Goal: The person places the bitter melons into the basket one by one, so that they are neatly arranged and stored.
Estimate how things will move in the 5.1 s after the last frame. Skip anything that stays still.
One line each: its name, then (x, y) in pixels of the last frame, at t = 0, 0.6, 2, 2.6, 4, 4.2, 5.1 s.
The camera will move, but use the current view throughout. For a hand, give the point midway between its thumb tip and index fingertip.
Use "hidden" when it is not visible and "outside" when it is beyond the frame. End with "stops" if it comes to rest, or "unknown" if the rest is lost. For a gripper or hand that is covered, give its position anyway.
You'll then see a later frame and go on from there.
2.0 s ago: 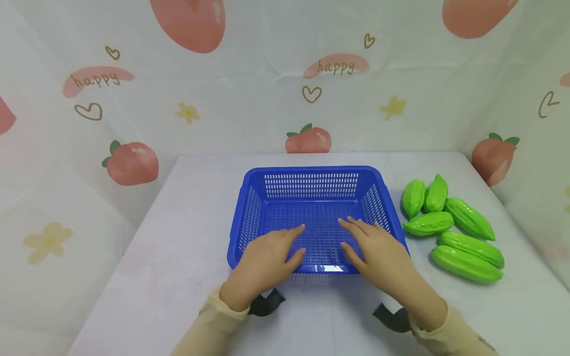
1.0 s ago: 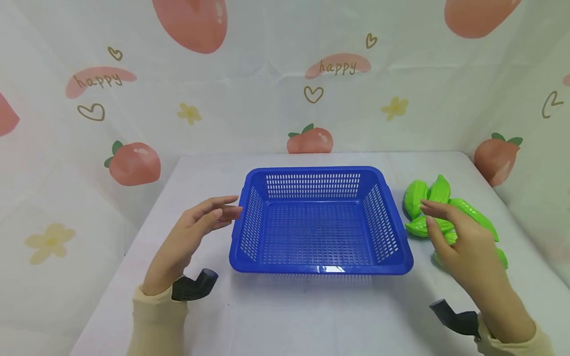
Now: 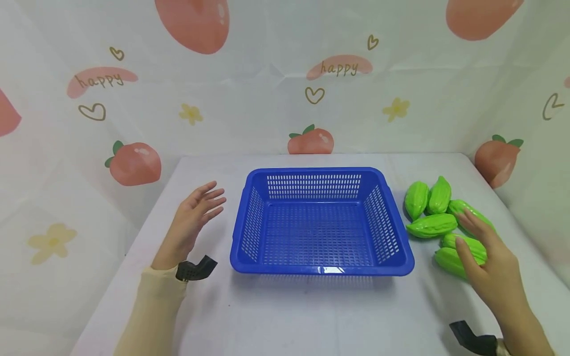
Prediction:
left hand: (213, 191) (224, 198) (239, 206) stops
right hand: (463, 226) (471, 240) (471, 256) (469, 257) (463, 267) stops

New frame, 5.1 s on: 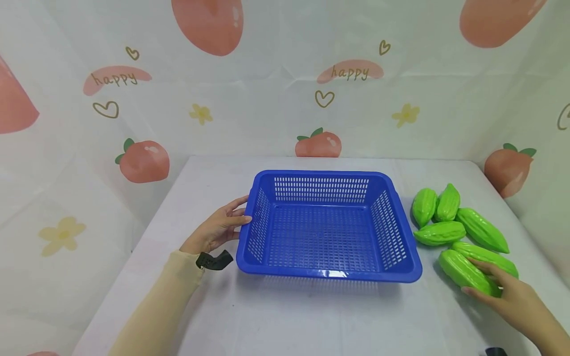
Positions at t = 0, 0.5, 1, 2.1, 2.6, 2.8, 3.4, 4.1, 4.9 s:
green bitter melon: (468, 274) (471, 240) (429, 209) (317, 194) (295, 210) (291, 214) (282, 217) (275, 218) (275, 219)
right hand: (468, 277) (477, 244) (434, 210) (322, 180) (296, 196) (290, 200) (280, 205) (274, 207) (274, 207)

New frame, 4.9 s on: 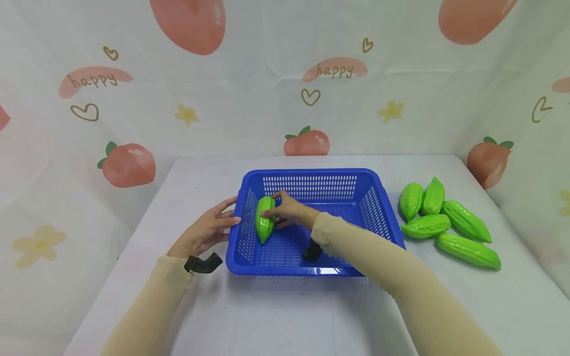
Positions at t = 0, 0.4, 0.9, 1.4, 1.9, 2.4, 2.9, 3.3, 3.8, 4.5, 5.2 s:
right hand: (264, 207) (263, 206) (267, 203) (282, 184) (331, 172) (412, 166) (481, 188) (481, 216) (474, 234) (461, 250) (462, 250)

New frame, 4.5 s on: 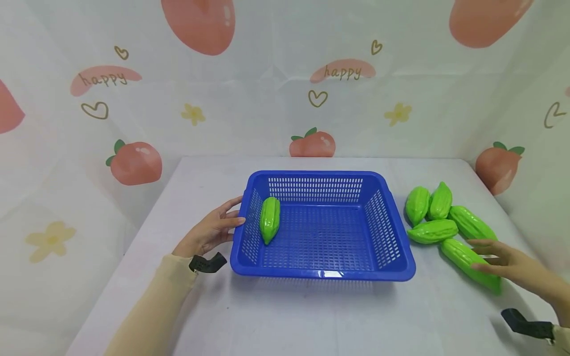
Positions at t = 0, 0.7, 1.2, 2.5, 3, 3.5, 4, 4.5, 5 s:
green bitter melon: (470, 265) (472, 266) (471, 240) (373, 173) (331, 177) (310, 185) (304, 197) (297, 209) (292, 216)
right hand: (470, 256) (470, 256) (473, 226) (379, 157) (335, 161) (312, 172) (307, 184) (299, 195) (293, 202)

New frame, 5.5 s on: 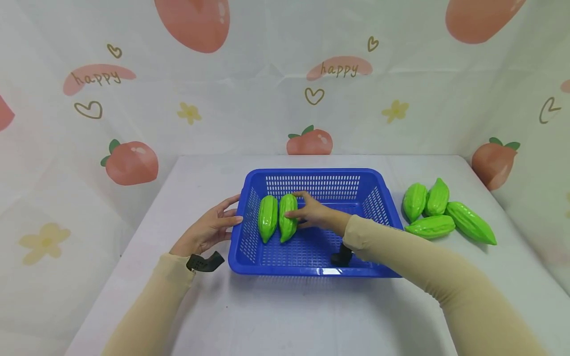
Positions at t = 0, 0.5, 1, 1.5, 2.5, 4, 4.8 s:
right hand: (287, 205) (285, 204) (285, 204) (285, 204) (290, 198) (417, 168) (470, 218)

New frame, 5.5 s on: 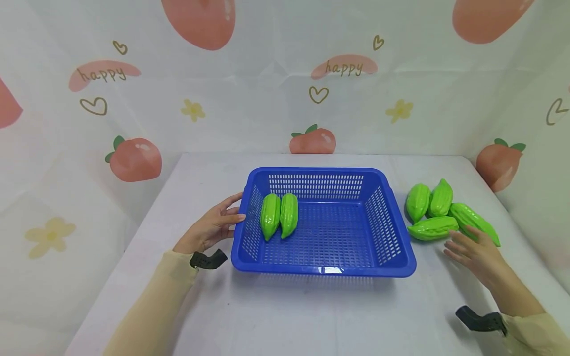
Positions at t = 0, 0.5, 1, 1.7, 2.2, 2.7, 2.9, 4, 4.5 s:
green bitter melon: (434, 228) (433, 228) (433, 228) (438, 231) (444, 226) (458, 191) (446, 180) (329, 178) (318, 193)
right hand: (461, 230) (452, 224) (445, 225) (452, 227) (457, 214) (472, 176) (460, 167) (336, 164) (319, 179)

